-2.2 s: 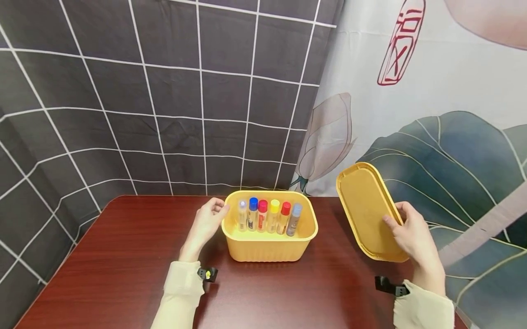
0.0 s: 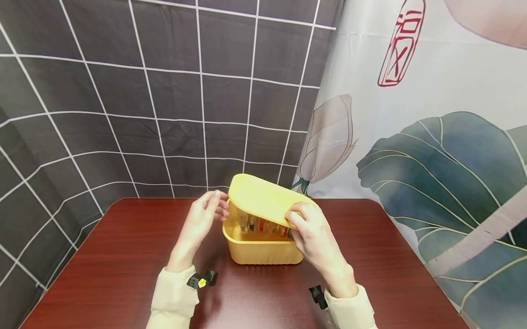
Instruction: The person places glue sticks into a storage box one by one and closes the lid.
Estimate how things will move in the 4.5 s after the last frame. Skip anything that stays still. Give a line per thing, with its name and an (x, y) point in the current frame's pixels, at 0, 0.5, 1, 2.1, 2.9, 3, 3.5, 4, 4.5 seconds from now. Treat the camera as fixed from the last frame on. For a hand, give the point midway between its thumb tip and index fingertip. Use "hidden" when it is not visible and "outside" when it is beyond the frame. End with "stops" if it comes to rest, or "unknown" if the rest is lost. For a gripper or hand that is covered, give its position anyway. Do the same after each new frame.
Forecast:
yellow plastic lid: (271, 201) (269, 207) (270, 204) (271, 207) (270, 212) (270, 213) stops
left hand: (227, 196) (229, 195) (231, 200) (232, 199) (230, 205) (230, 206) (231, 211) stops
right hand: (293, 222) (286, 228) (288, 228) (321, 208) (318, 210) (318, 211) (317, 212) stops

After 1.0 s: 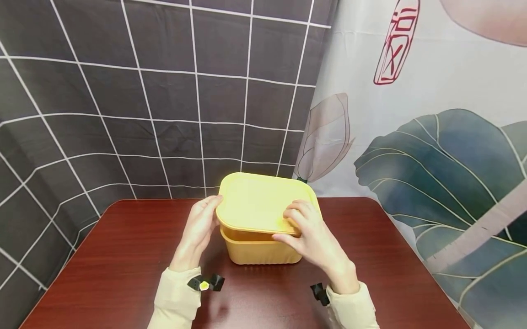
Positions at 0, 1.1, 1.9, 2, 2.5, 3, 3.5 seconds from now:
yellow plastic lid: (267, 204) (268, 206) (268, 212) (268, 213) stops
left hand: (228, 200) (228, 200) (227, 205) (227, 207) (228, 212) stops
right hand: (285, 228) (319, 207) (315, 209) (315, 210) (314, 211) stops

